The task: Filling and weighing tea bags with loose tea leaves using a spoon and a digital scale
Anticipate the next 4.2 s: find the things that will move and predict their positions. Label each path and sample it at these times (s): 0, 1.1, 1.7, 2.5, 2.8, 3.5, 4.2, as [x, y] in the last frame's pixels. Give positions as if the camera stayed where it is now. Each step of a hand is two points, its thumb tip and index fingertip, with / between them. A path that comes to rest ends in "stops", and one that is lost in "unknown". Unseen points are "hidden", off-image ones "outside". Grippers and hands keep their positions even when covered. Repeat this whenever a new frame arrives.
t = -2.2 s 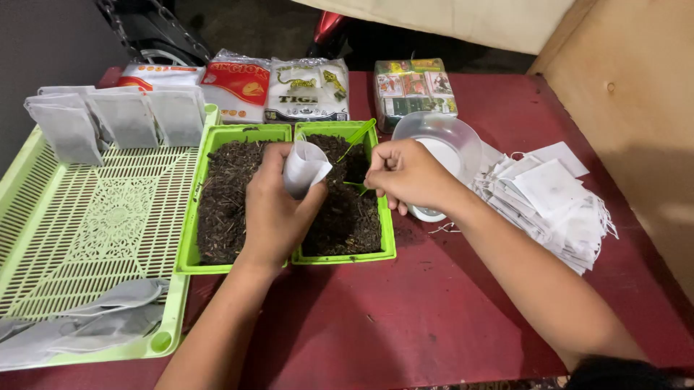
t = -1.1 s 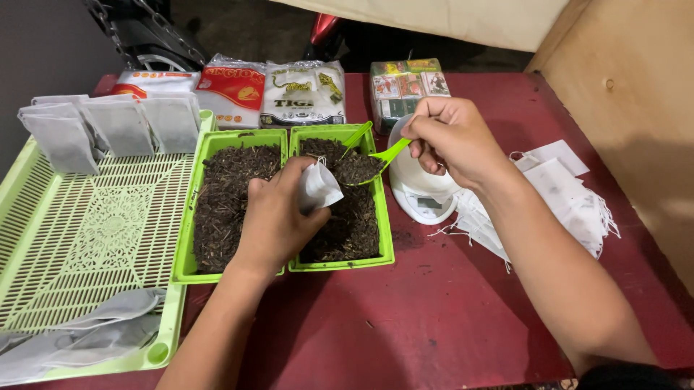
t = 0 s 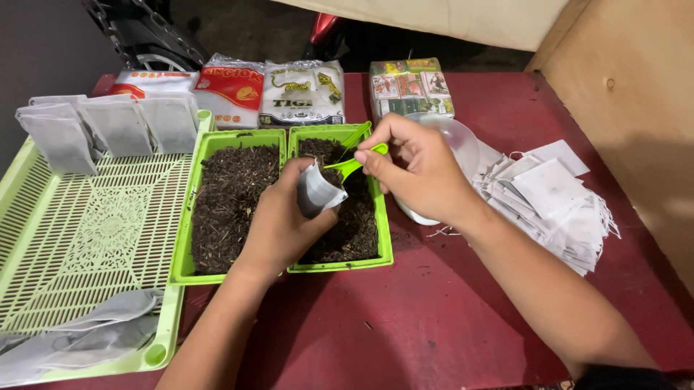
white drawstring tea bag: [318, 193] [306, 186] [290, 181] [293, 179] [304, 186] [306, 191] [301, 186]
green plastic soup spoon: [351, 165] [349, 138] [356, 153] [352, 184] [359, 164] [342, 160] [359, 132]
left hand: [338, 211]/[319, 165] [329, 191]/[306, 163] [324, 184]/[296, 158] [321, 187]/[293, 159] [329, 197]/[308, 156] [331, 200]/[305, 153] [325, 195]/[296, 150]
right hand: [364, 156]/[361, 148] [379, 143]/[387, 146] [371, 159]/[375, 160] [365, 172]/[365, 174] [380, 146]/[384, 149] [364, 160]/[368, 158] [388, 123]/[398, 122]

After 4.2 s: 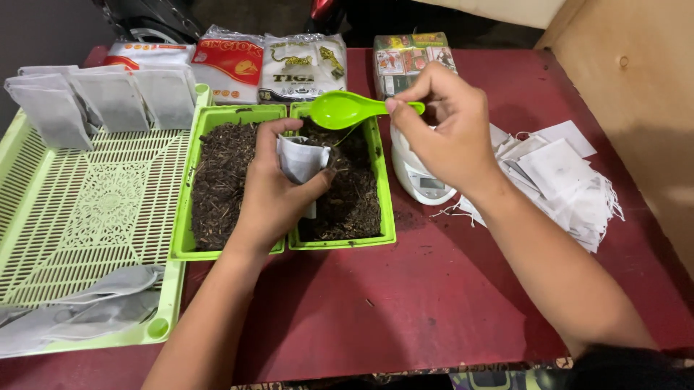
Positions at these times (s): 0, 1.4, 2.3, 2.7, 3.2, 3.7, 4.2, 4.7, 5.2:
white drawstring tea bag: [303, 166] [332, 190] [337, 200] [337, 201] [338, 198] [344, 182] [347, 184] [343, 192] [347, 191]
left hand: [328, 175]/[297, 128] [351, 191]/[338, 149] [350, 195]/[350, 176] [349, 193]/[341, 185] [350, 197]/[344, 183] [351, 196]/[349, 155] [350, 194]/[348, 169] [352, 190]/[351, 173] [343, 173]/[341, 171]
right hand: [394, 99]/[404, 98] [361, 199]/[343, 168] [367, 190]/[352, 187] [364, 197]/[352, 187] [363, 194]/[354, 188] [369, 185]/[363, 176] [366, 188]/[358, 177] [367, 179]/[355, 178] [370, 177]/[373, 157]

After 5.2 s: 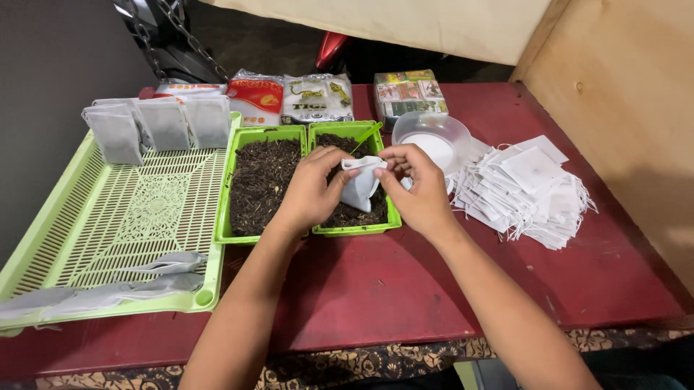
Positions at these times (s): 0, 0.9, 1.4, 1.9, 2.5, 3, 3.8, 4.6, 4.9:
left hand: [357, 169]/[356, 168] [358, 170]/[356, 169] [360, 176]/[362, 172] [358, 172]/[360, 177] [358, 176]/[355, 170] [352, 176]/[348, 170] [363, 185]/[364, 176] [367, 189]/[357, 182] [363, 191]/[374, 175]
right hand: [379, 170]/[381, 154] [372, 173]/[371, 167] [378, 168]/[371, 169] [369, 186]/[373, 177] [376, 176]/[374, 170] [376, 181]/[372, 173] [376, 178]/[372, 174] [375, 179]/[369, 181] [377, 180]/[364, 178]

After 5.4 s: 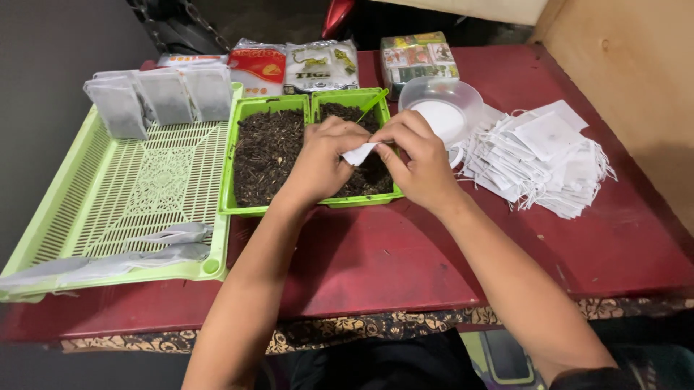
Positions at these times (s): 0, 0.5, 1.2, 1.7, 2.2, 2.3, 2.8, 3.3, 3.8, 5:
white drawstring tea bag: [359, 154] [359, 146] [375, 132] [371, 105] [371, 102] [371, 103] [408, 95] [466, 104] [441, 82] [423, 95]
left hand: [360, 154]/[375, 152] [366, 147]/[379, 142] [372, 151]/[370, 129] [376, 138]/[368, 120] [376, 138]/[370, 120] [377, 136]/[372, 120] [423, 131]/[416, 124] [477, 130]/[468, 124] [451, 108]/[447, 101] [432, 121]/[427, 115]
right hand: [377, 142]/[371, 141] [377, 135]/[373, 134] [394, 116]/[392, 110] [380, 130]/[380, 123] [381, 131]/[380, 126] [382, 132]/[382, 124] [424, 131]/[426, 127] [466, 156]/[481, 153] [459, 173]/[445, 166] [457, 185]/[456, 183]

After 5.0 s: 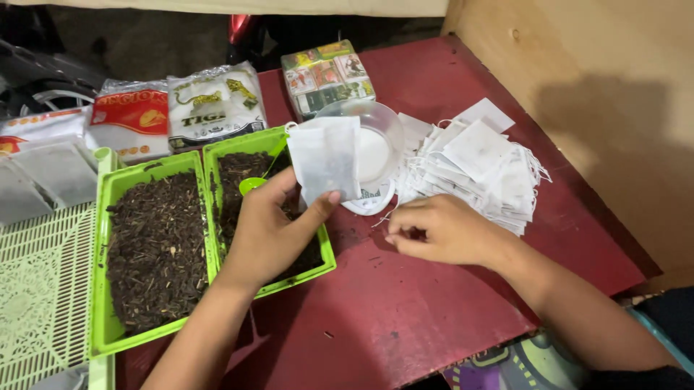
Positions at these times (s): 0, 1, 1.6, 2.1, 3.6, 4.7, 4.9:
white drawstring tea bag: [324, 160] [322, 169] [379, 166] [365, 78] [360, 147] stops
left hand: [342, 192]/[335, 183] [331, 202]/[319, 199] [379, 210]/[352, 209] [356, 61]/[351, 60] [346, 126]/[349, 107] [394, 283]/[396, 238] [392, 279]/[393, 244]
right hand: [392, 241]/[391, 239] [385, 255]/[383, 255] [404, 161]/[406, 152] [383, 58]/[397, 57] [377, 133]/[375, 123] [378, 292]/[375, 283] [377, 297]/[387, 289]

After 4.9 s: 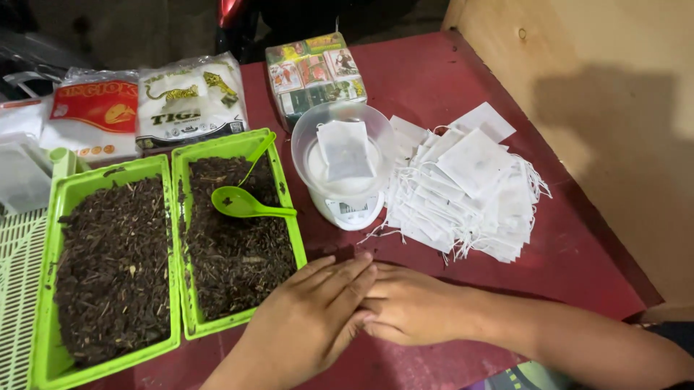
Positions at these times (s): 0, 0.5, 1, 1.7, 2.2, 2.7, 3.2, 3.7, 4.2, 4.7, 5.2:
white drawstring tea bag: [345, 149] [345, 149] [345, 149] [345, 149] [345, 149] [345, 148] [342, 148] [346, 147] [320, 121] [164, 231] outside
left hand: [371, 315]/[374, 273] [373, 310]/[373, 272] [373, 311]/[375, 271] [362, 298]/[363, 247] [320, 150]/[324, 149] [321, 133]/[312, 131] [309, 120]/[301, 113] [319, 119]/[310, 112] [306, 111]/[299, 89] [115, 220]/[119, 204] outside
right hand: [356, 327]/[367, 318] [359, 326]/[370, 321] [357, 325]/[368, 318] [366, 280]/[349, 270] [361, 135]/[370, 124] [361, 134]/[368, 134] [363, 128]/[373, 126] [361, 130]/[369, 130] [337, 104]/[330, 107] [191, 220]/[211, 217] outside

